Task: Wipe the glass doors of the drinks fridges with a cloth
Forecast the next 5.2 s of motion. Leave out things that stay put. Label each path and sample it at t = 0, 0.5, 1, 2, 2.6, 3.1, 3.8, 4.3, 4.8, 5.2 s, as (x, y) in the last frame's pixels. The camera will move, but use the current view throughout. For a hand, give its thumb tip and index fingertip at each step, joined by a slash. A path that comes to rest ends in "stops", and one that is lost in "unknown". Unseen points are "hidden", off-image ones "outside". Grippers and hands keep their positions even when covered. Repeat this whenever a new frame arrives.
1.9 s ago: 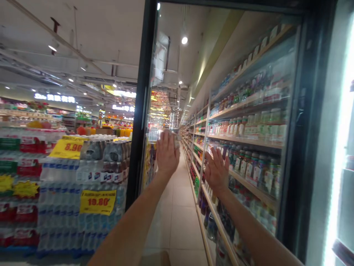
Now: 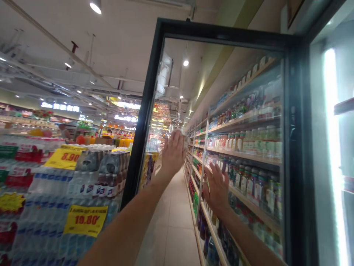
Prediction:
small pale cleaning cloth: (179, 140) (175, 119) (181, 116) (187, 120) (202, 126) (217, 132) (210, 144) (218, 152) (210, 163) (199, 165)
left hand: (184, 148)/(183, 135) (185, 127)/(180, 115) (189, 124)/(185, 110) (179, 126)/(172, 108) (190, 135)/(186, 120) (189, 137)/(185, 123) (187, 146)/(185, 132) (186, 147)/(184, 132) (185, 151)/(183, 137) (184, 156)/(182, 142)
right hand: (205, 180)/(204, 165) (210, 161)/(210, 148) (211, 161)/(210, 148) (181, 125)/(180, 116) (200, 134)/(197, 124) (211, 142)/(211, 129) (209, 155)/(204, 144) (216, 165)/(212, 152) (210, 176)/(205, 164) (198, 177)/(194, 163)

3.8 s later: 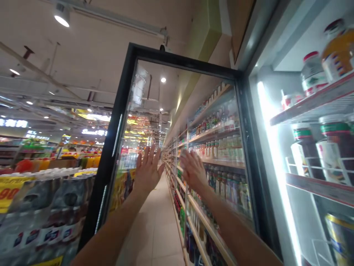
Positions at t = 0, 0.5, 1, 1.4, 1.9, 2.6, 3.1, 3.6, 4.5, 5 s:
small pale cleaning cloth: (186, 158) (194, 166) (188, 177) (177, 181) (178, 191) (211, 196) (219, 195) (199, 215) (195, 216) (210, 200)
left hand: (164, 163)/(161, 149) (163, 164)/(161, 149) (163, 169)/(160, 154) (161, 174)/(159, 159) (161, 199)/(160, 183) stops
right hand: (186, 169)/(180, 159) (193, 178)/(189, 166) (188, 191)/(183, 179) (177, 194)/(172, 180) (178, 206)/(173, 191) (208, 209)/(205, 195) (215, 208)/(213, 194) (202, 231)/(194, 217) (193, 231)/(188, 213) (206, 215)/(204, 199)

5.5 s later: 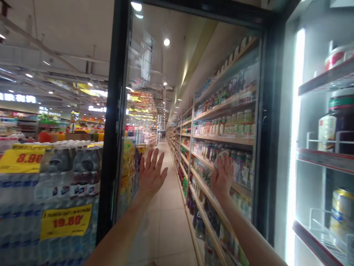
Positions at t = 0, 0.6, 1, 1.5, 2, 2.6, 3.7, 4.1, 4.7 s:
small pale cleaning cloth: (223, 160) (212, 157) (243, 151) (244, 144) (252, 140) (237, 120) (236, 112) (216, 117) (228, 122)
left hand: (165, 166)/(164, 152) (165, 166)/(163, 152) (165, 167)/(163, 152) (165, 166)/(163, 152) (164, 167)/(163, 153) (164, 167)/(163, 153) (154, 141)/(152, 127) stops
right hand: (214, 171)/(217, 157) (206, 167)/(205, 155) (233, 153)/(237, 142) (234, 147)/(239, 135) (244, 140)/(248, 130) (230, 126)/(231, 114) (228, 116)/(227, 106) (214, 125)/(209, 117) (221, 130)/(220, 119)

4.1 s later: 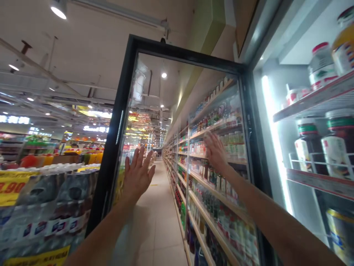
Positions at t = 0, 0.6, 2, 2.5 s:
small pale cleaning cloth: (210, 140) (222, 145) (194, 171) (193, 177)
right hand: (209, 148)/(204, 140) (216, 152)/(214, 142) (194, 183)/(188, 173) (193, 190)/(187, 179)

